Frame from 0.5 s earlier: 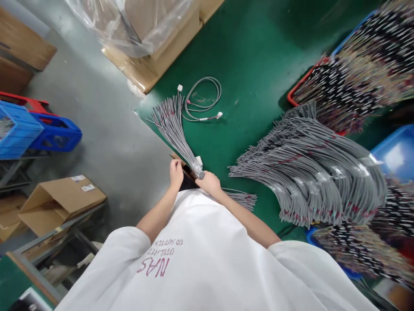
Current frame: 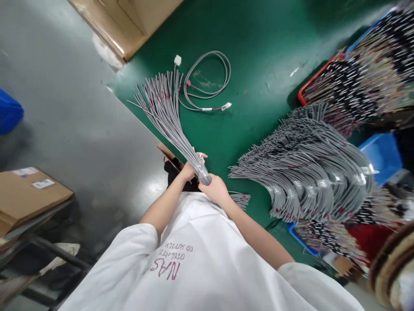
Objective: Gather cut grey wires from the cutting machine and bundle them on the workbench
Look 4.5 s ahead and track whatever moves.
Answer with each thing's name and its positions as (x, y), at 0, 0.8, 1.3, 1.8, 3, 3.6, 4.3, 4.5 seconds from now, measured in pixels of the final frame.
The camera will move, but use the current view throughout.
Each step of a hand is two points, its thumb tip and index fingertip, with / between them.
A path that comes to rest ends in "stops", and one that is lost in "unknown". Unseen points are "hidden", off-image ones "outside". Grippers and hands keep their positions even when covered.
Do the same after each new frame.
bundle of grey wires: (203, 175) (216, 165) (206, 162) (208, 164) (210, 168) (211, 175) (206, 181) (204, 248)
left hand: (206, 162)/(206, 157) (205, 161)/(204, 161) (212, 160)/(212, 156) (225, 162)/(226, 152) unknown
right hand: (201, 185)/(202, 184) (212, 176)/(214, 178) (206, 177)/(208, 175) (206, 174)/(206, 172) (205, 182)/(214, 163) (206, 187)/(206, 186) (203, 202)/(208, 177) (193, 290)/(225, 203)

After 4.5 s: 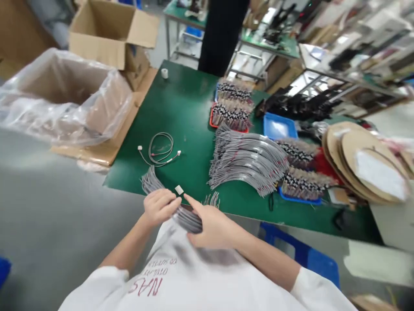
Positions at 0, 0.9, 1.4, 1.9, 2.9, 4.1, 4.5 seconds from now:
bundle of grey wires: (188, 219) (202, 261) (197, 211) (187, 174) (185, 169) (182, 174) (182, 174)
nearly empty film roll core: (179, 189) (179, 189) (179, 189) (183, 187) (200, 199) outside outside
left hand: (177, 201)/(181, 202) (179, 285)/(185, 274) (160, 216)/(163, 212) (185, 190)/(179, 180) (202, 197)/(201, 197) outside/(294, 302) (269, 299)/(263, 291)
right hand: (189, 236)/(184, 194) outside (205, 227)/(205, 232) (192, 174)/(193, 178) (213, 218)/(220, 205) outside outside

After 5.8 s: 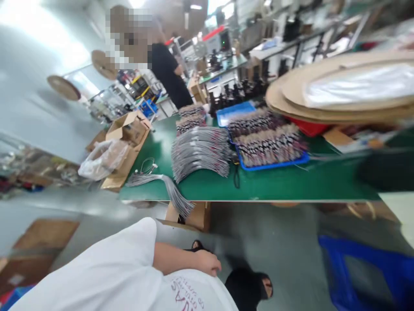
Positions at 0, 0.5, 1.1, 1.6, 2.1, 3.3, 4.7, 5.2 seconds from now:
white roll of wrapping film: (148, 128) (148, 128) (148, 128) hidden hidden (87, 183) (102, 192) (105, 197)
left hand: (214, 279)/(217, 275) (142, 209)/(147, 209) (145, 140)/(145, 139) unknown

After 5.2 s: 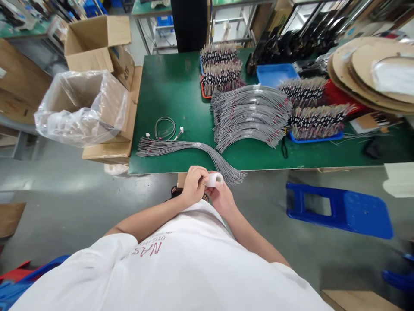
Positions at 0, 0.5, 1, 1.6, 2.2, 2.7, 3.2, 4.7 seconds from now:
white roll of wrapping film: (214, 180) (186, 176) (202, 157) (195, 135) (197, 137) (197, 138) (197, 137) (192, 162)
left hand: (207, 177)/(207, 179) (179, 159)/(181, 163) (182, 152)/(181, 151) (187, 149)/(185, 140) (187, 141)/(188, 140) (195, 142)/(192, 139) (195, 146)/(197, 142) (190, 158)/(192, 162)
right hand: (215, 181)/(212, 174) (192, 172)/(187, 172) (200, 153)/(200, 155) (194, 137)/(196, 138) (196, 141)/(195, 137) (196, 142)/(196, 134) (200, 150)/(202, 146) (198, 154)/(199, 151)

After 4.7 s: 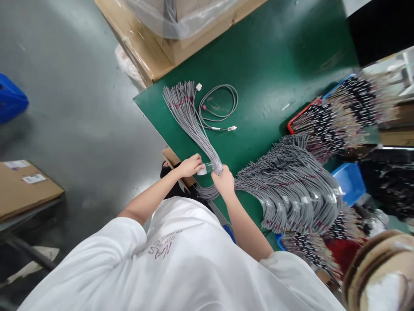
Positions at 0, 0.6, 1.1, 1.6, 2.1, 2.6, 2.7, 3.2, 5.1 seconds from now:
bundle of grey wires: (217, 166) (207, 172) (212, 167) (214, 166) (213, 169) (215, 172) (216, 171) (214, 171) (209, 181)
white roll of wrapping film: (201, 169) (223, 160) (218, 162) (216, 158) (217, 173) (216, 168) (216, 166) (215, 162) hidden
left hand: (204, 166)/(201, 168) (229, 154)/(221, 159) (215, 154)/(210, 149) (215, 166)/(220, 156) (218, 179)/(217, 166) unknown
right hand: (215, 172)/(218, 169) (207, 177)/(208, 175) (211, 175)/(215, 171) (212, 176)/(216, 172) (212, 176)/(215, 173) (212, 177)/(218, 171) (212, 176)/(217, 172) (212, 176)/(216, 174) (203, 188)/(201, 183)

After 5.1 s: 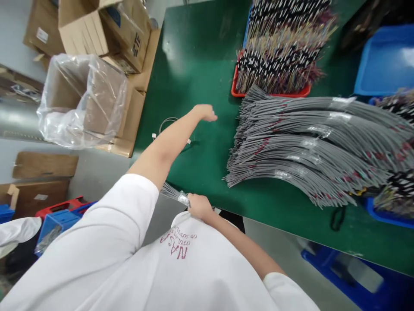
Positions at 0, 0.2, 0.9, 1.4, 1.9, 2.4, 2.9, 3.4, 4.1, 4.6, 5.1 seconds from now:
bundle of grey wires: (183, 199) (183, 199) (181, 212) (184, 216) (186, 217) (189, 219) (190, 221) (191, 221) (193, 217) stops
white roll of wrapping film: hidden (210, 131) (213, 143) (214, 146) (214, 146) (215, 145) (215, 147) (219, 149) (224, 149) (222, 148) (221, 148)
left hand: (218, 116)/(212, 113) (214, 127)/(211, 133) (216, 144)/(215, 137) (213, 144)/(215, 142) (212, 148)/(215, 143) (213, 146)/(214, 145) (213, 143)/(214, 143) (220, 146)/(223, 144) (224, 152)/(224, 151) (221, 148)/(220, 148) (217, 144)/(217, 145)
right hand: (191, 205)/(190, 201) (192, 207)/(191, 202) (190, 223)/(188, 215) (194, 227)/(193, 219) (196, 229)/(195, 220) (196, 229)/(196, 221) (198, 230)/(198, 222) (200, 230)/(199, 221) (203, 229)/(201, 220) stops

